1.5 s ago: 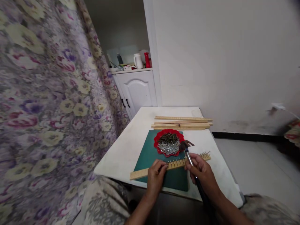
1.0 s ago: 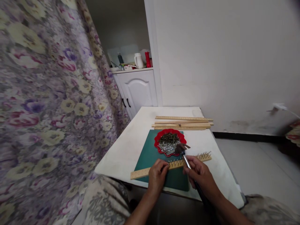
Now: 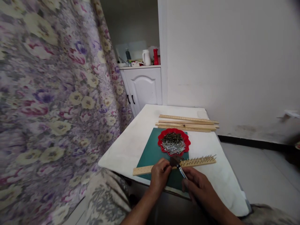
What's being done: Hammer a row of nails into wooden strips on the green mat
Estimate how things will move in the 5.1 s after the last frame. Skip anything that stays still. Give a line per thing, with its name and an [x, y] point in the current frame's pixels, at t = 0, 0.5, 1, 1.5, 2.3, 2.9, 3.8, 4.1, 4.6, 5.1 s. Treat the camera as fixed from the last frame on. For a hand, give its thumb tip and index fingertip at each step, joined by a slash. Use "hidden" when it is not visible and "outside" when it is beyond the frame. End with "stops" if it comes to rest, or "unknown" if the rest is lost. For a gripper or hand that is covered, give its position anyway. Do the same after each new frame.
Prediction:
claw hammer with black grip: [184, 176] [188, 173] [182, 176] [195, 164] [195, 163] [195, 166] [191, 168] [192, 167] [190, 169] [188, 170]
small metal nail: hidden hidden hidden hidden hidden [178, 162] [178, 165] [166, 161] [168, 163] [169, 163]
left hand: [169, 167]/[172, 171] [171, 166]/[173, 169] [169, 167]/[171, 172] [165, 162]/[169, 163] [163, 145]/[162, 147] [177, 161]/[178, 166] [178, 165]/[176, 165] [164, 161]/[164, 162] [167, 162]/[168, 164] [167, 162]/[169, 165]
right hand: [182, 179]/[178, 175] [187, 175]/[184, 170] [181, 179]/[178, 176] [195, 165]/[191, 160] [194, 164]/[191, 161] [189, 167]/[188, 158] [186, 170]/[186, 161] [188, 167]/[187, 160] [185, 170]/[185, 163] [184, 172]/[183, 165]

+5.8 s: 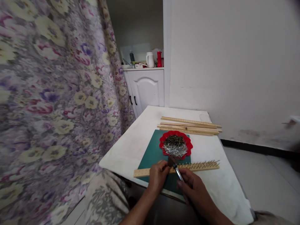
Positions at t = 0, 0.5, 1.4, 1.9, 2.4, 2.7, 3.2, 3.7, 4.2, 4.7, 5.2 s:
claw hammer with black grip: [180, 178] [179, 178] [196, 168] [196, 169] [197, 170] [198, 169] [200, 169] [194, 172] [193, 173] [192, 174] [185, 182]
small metal nail: hidden hidden hidden hidden hidden [178, 163] [188, 172] [186, 174] [168, 168] [170, 168] [170, 170]
left hand: [168, 167]/[170, 171] [168, 167]/[169, 172] [164, 157]/[167, 157] [164, 144]/[165, 147] [163, 145]/[166, 148] [176, 163]/[177, 167] [186, 176]/[184, 173] [185, 175]/[184, 175] [167, 168]/[168, 171] [169, 168]/[170, 172] [168, 170]/[171, 173]
right hand: [177, 181]/[175, 172] [177, 184]/[174, 173] [193, 170]/[191, 164] [194, 170]/[191, 165] [193, 171]/[191, 165] [192, 170]/[192, 161] [195, 168]/[194, 162] [190, 173]/[188, 166] [189, 172]/[188, 165] [188, 174]/[187, 168] [182, 187]/[179, 179]

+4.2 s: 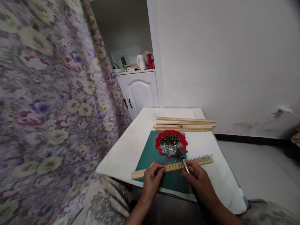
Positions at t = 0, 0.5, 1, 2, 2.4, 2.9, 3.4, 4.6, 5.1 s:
claw hammer with black grip: [187, 169] [187, 171] [180, 179] [182, 175] [185, 172] [188, 167] [191, 165] stops
left hand: [164, 168]/[164, 171] [165, 168]/[167, 171] [165, 170]/[168, 172] [166, 169]/[168, 171] [165, 169]/[167, 170] [161, 150]/[164, 150] [166, 148]/[170, 149] [177, 168]/[178, 172] [180, 168]/[179, 168]
right hand: [183, 169]/[182, 163] [182, 171]/[182, 165] [177, 184]/[174, 177] [178, 181]/[176, 173] [182, 175]/[180, 168] [184, 169]/[184, 164] [188, 166]/[186, 162] [188, 165]/[187, 158] [187, 168]/[186, 161]

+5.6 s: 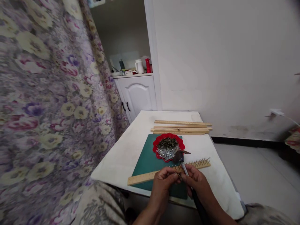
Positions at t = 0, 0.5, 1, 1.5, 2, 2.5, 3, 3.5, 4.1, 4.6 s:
claw hammer with black grip: [187, 173] [186, 172] [185, 174] [179, 177] [166, 182] [168, 183] [185, 170] [187, 168] stops
small metal nail: [179, 176] [160, 169] [161, 169] [161, 170] [159, 172] [159, 173] hidden hidden hidden hidden
left hand: [178, 175]/[178, 175] [159, 168]/[159, 172] [160, 169]/[161, 172] [160, 170]/[161, 174] [158, 172]/[160, 176] [158, 172]/[159, 176] [156, 170]/[159, 170] [163, 155]/[165, 157] stops
right hand: [181, 174]/[181, 168] [181, 173]/[181, 167] [180, 175]/[179, 169] [175, 180]/[174, 173] [164, 187]/[162, 177] [165, 187]/[162, 178] [182, 172]/[181, 165] [184, 169]/[183, 165] stops

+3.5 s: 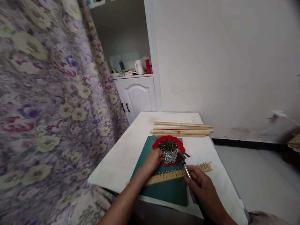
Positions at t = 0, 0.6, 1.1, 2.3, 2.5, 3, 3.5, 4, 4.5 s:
claw hammer with black grip: [188, 174] [188, 175] [189, 175] [185, 180] [184, 181] [183, 182] [180, 187] [171, 194] [173, 190]
small metal nail: hidden hidden [161, 156] [177, 182] [167, 179] [160, 177] stops
left hand: [163, 159]/[165, 160] [161, 157]/[162, 161] [160, 158]/[163, 161] [177, 183]/[175, 183] [166, 179]/[165, 180] [159, 178]/[160, 182] stops
right hand: [185, 175]/[184, 170] [185, 176]/[183, 170] [184, 176]/[184, 168] [179, 184]/[179, 174] [179, 183]/[179, 173] [178, 183]/[178, 175] [176, 191]/[174, 182] [168, 201]/[165, 191] [169, 195]/[168, 186]

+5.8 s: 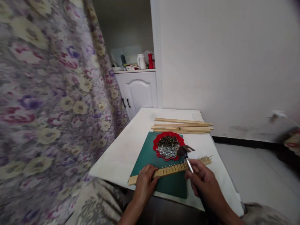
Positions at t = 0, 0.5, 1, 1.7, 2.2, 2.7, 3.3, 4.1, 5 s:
claw hammer with black grip: [191, 169] [180, 175] [192, 167] [192, 166] [192, 167] [190, 171] [189, 173] [187, 175] [182, 177]
small metal nail: hidden hidden hidden hidden [166, 148] [178, 171] [168, 168] [164, 168] [164, 168]
left hand: [159, 176]/[159, 171] [161, 173]/[161, 168] [160, 159]/[162, 158] [168, 152]/[169, 153] [165, 149]/[166, 152] [176, 170]/[175, 174] [167, 168]/[166, 170] [162, 169]/[164, 172] [163, 170]/[164, 173]
right hand: [187, 170]/[185, 164] [179, 184]/[174, 174] [188, 168]/[187, 163] [188, 167]/[187, 164] [186, 168]/[185, 161] [183, 173]/[184, 163] [183, 172]/[183, 166] [182, 176]/[182, 168] [178, 180]/[176, 172]

